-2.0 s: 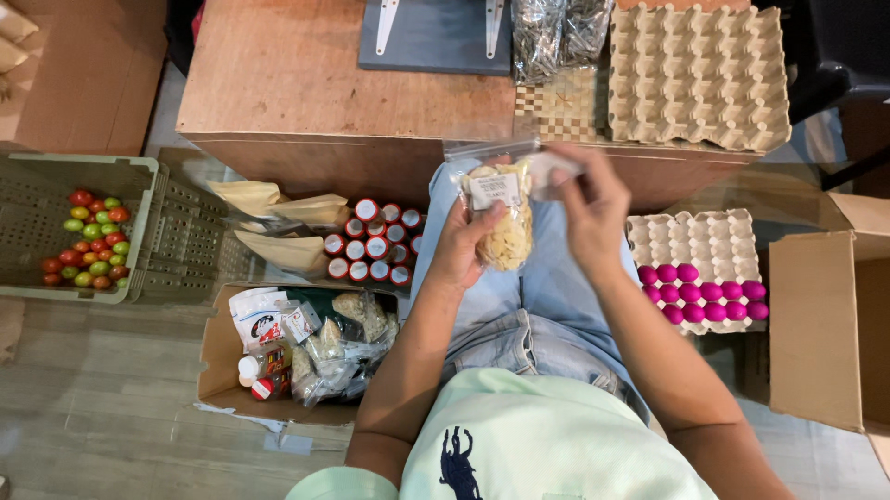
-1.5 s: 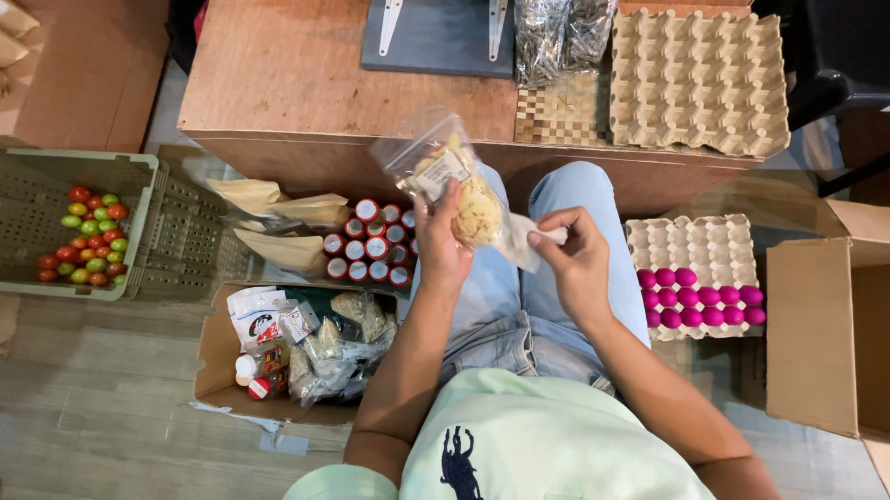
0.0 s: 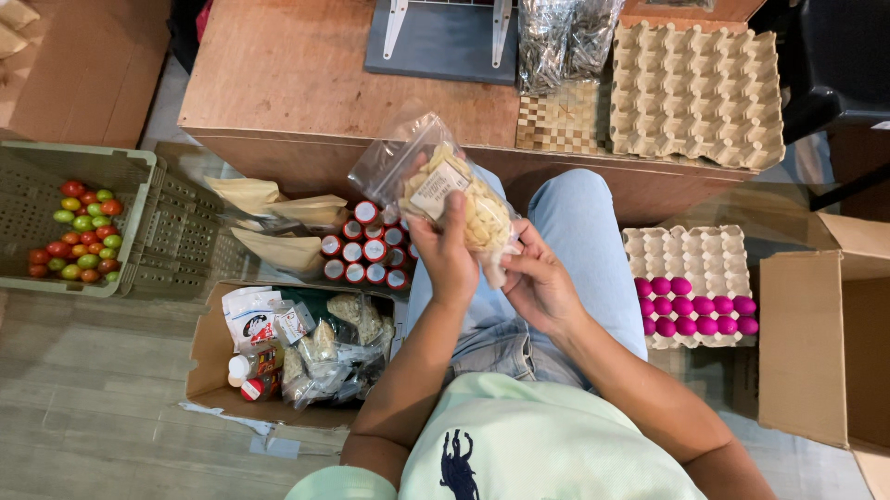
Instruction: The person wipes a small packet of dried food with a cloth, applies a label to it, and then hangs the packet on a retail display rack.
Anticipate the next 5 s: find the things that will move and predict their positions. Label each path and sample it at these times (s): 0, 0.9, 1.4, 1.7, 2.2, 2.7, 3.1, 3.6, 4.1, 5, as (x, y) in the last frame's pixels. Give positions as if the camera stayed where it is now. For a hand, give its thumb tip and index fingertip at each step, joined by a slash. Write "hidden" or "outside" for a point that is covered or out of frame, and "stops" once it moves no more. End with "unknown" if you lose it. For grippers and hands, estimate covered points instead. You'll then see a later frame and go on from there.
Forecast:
clear labeled packet of dried yellow flakes: (448, 197) (470, 198) (418, 91) (396, 31) outside outside outside outside outside hidden
small white wiping cloth: (501, 264) (505, 151) (452, 75) outside outside outside outside (441, 30) (456, 110) (373, 233)
left hand: (462, 190)/(422, 162) (488, 197)/(463, 152) (405, 36)/(403, 31) outside outside outside outside outside outside (364, 230)/(362, 229)
right hand: (500, 255)/(508, 234) (471, 135)/(475, 127) (424, 17)/(413, 34) outside outside outside outside outside (459, 88)/(446, 82) (374, 235)/(370, 221)

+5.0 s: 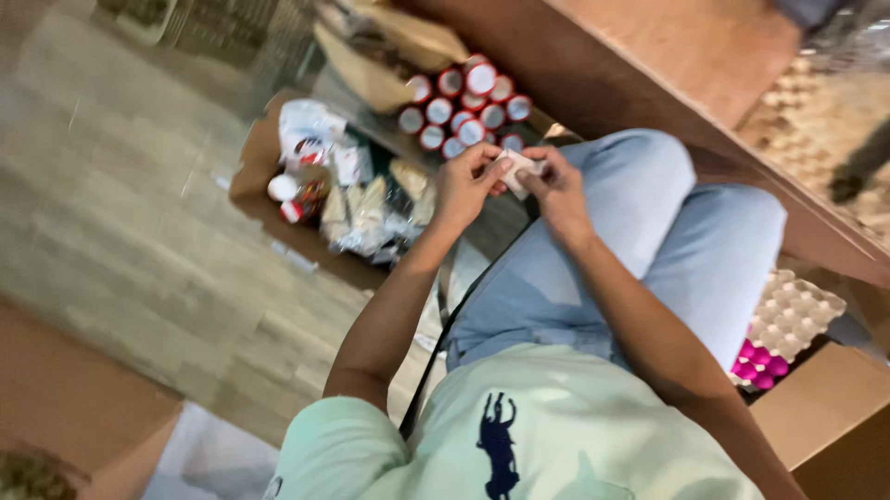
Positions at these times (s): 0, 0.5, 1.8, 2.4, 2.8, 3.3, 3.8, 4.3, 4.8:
small white wiping cloth: (517, 171) (500, 177) (493, 189) (698, 158) (720, 189) (722, 221) (721, 286) (753, 329) (784, 368)
clear labeled packet of dried yellow flakes: hidden (416, 203) (396, 183) (574, 186) (649, 218) (659, 239) (703, 234) (732, 303) (738, 295)
left hand: (509, 162)/(506, 157) (425, 233)/(422, 227) (394, 189)/(384, 176) (517, 195)/(542, 161) (620, 210)/(643, 190) (662, 227)/(686, 211) (657, 204)/(684, 208) (734, 272)/(763, 286) (718, 280)/(737, 268)
right hand: (517, 175)/(522, 153) (510, 174)/(498, 164) (496, 180)/(492, 167) (719, 160)/(720, 156) (714, 221)/(725, 195) (729, 245)/(720, 237) (674, 320)/(664, 282) (770, 336)/(807, 311) (717, 379)/(740, 357)

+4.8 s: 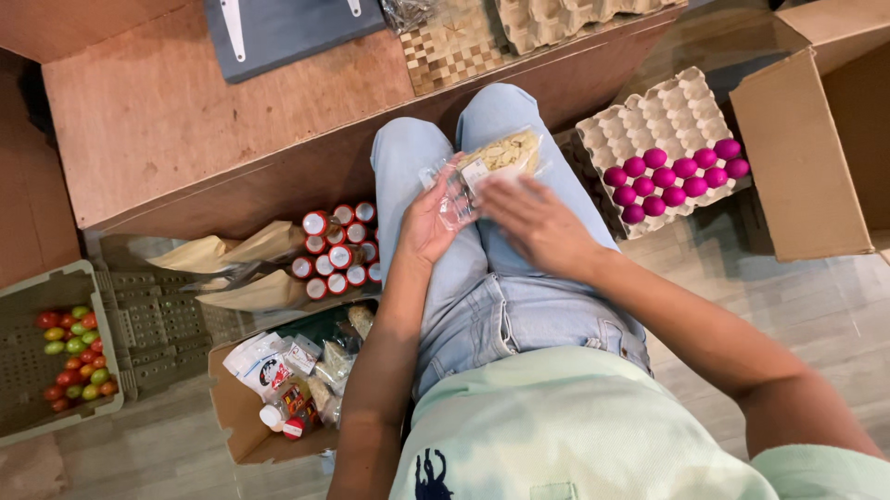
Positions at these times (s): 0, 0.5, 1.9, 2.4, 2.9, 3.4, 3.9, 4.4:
small white wiping cloth: (509, 176) (534, 148) (553, 145) (554, 164) (537, 136) (526, 138) (515, 140) (533, 153)
clear labeled packet of dried yellow flakes: (491, 167) (485, 171) (488, 176) (489, 181) (485, 182) (494, 174) (475, 183) (497, 184)
left hand: (445, 177)/(460, 157) (439, 177)/(457, 156) (451, 182)/(457, 153) (451, 184)/(460, 158) (416, 170)/(458, 154) (404, 177)/(449, 173) (456, 190)/(454, 152) (474, 199)/(502, 199)
right hand: (498, 230)/(475, 203) (511, 208)/(505, 162) (540, 152)/(550, 125) (545, 175)/(540, 138) (540, 153)/(545, 139) (437, 189)/(434, 184) (521, 155)/(517, 146) (542, 151)/(543, 146)

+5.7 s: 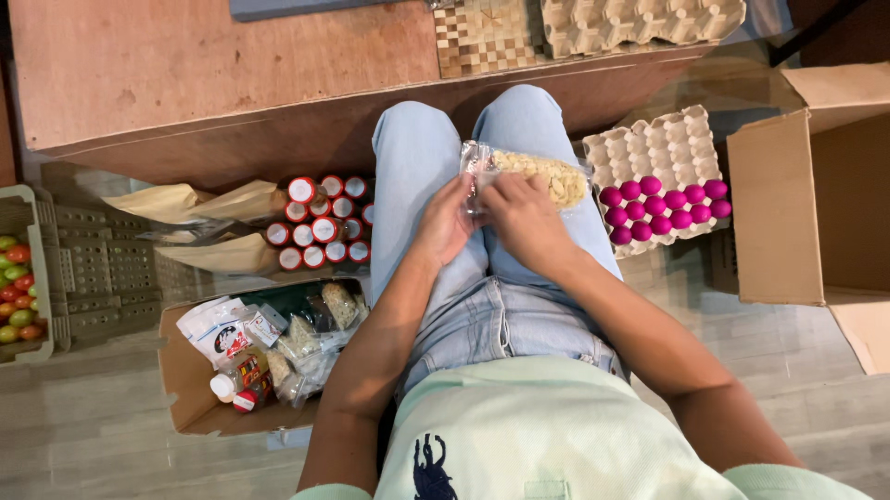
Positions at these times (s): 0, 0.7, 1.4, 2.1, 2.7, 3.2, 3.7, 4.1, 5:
small white wiping cloth: hidden (532, 141) (562, 170) (589, 195) (589, 180) (587, 184) (597, 216) (587, 213) (530, 209)
clear labeled packet of dried yellow flakes: (526, 178) (513, 179) (517, 180) (525, 181) (526, 178) (524, 178) (527, 182) (525, 183) (422, 166)
left hand: (467, 175)/(483, 171) (471, 175)/(485, 156) (468, 174)/(486, 158) (481, 180)/(479, 154) (488, 187)/(475, 149) (489, 186)/(475, 148) (491, 188)/(477, 149) (488, 188)/(474, 151) (382, 171)/(381, 146)
right hand: (485, 214)/(488, 207) (535, 155)/(529, 155) (534, 187)/(525, 195) (581, 190)/(598, 173) (578, 173)/(588, 166) (580, 185)/(585, 175) (580, 229)/(582, 204) (590, 222)/(575, 211) (524, 213)/(506, 193)

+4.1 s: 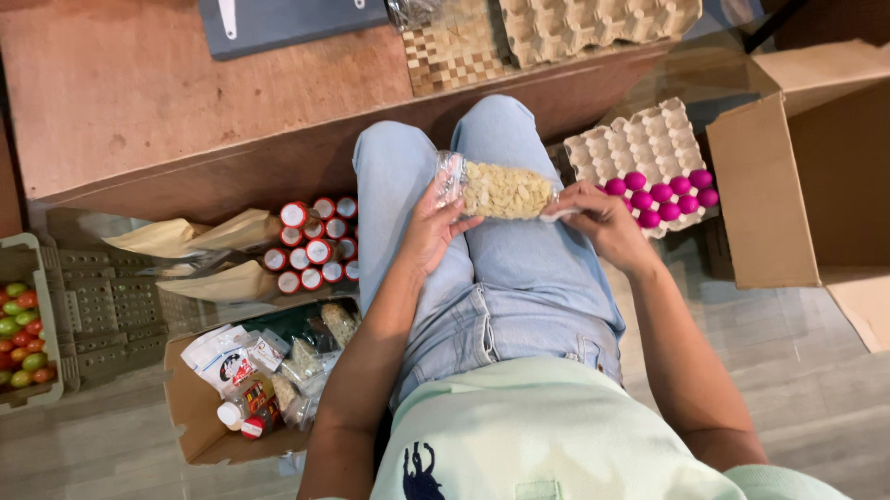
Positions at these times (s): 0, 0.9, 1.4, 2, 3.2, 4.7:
small white wiping cloth: (559, 214) (497, 215) (425, 164) (335, 100) (253, 44) (247, 233)
clear labeled packet of dried yellow flakes: (498, 190) (392, 184) (351, 134) (221, 46) outside hidden
left hand: (464, 198)/(449, 164) (353, 191)/(352, 168) (248, 176)/(212, 113) outside outside (234, 245)/(228, 245)
right hand: (562, 222)/(547, 213) (492, 220)/(473, 202) (360, 183)/(355, 127) (303, 63)/(291, 44) (224, 15)/(207, 16) (252, 228)/(265, 220)

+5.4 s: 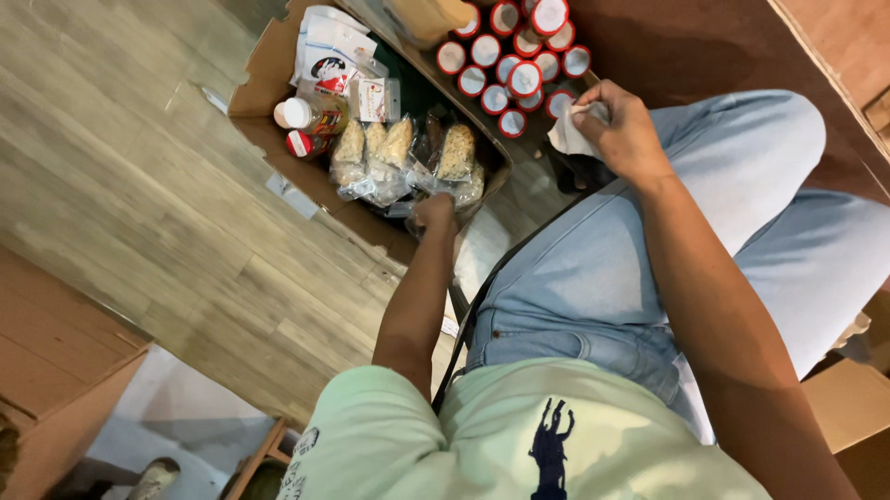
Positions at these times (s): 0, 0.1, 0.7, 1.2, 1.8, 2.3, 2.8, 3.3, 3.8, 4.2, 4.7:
small white wiping cloth: (573, 131) (573, 130) (561, 138) (595, 127) outside outside outside (889, 288) outside (872, 322) outside
clear packet of dried yellow flakes: (455, 154) (455, 154) (455, 154) (438, 162) outside (845, 277) (845, 268) (857, 276) (842, 273) (850, 270) (858, 264)
left hand: (453, 218)/(439, 222) (441, 194)/(434, 204) (444, 181)/(443, 184) (427, 157)/(429, 160) outside (858, 259)/(884, 248) (867, 248)/outside (854, 200)/(874, 226) (868, 242)/outside (855, 222)/(867, 221) (832, 260)/(862, 224)
right hand: (571, 115)/(578, 110) (571, 113)/(577, 110) (572, 126)/(568, 123) (612, 120)/(603, 110) outside outside outside (858, 316)/(855, 286) outside (840, 354)/(844, 325) (856, 362)/outside

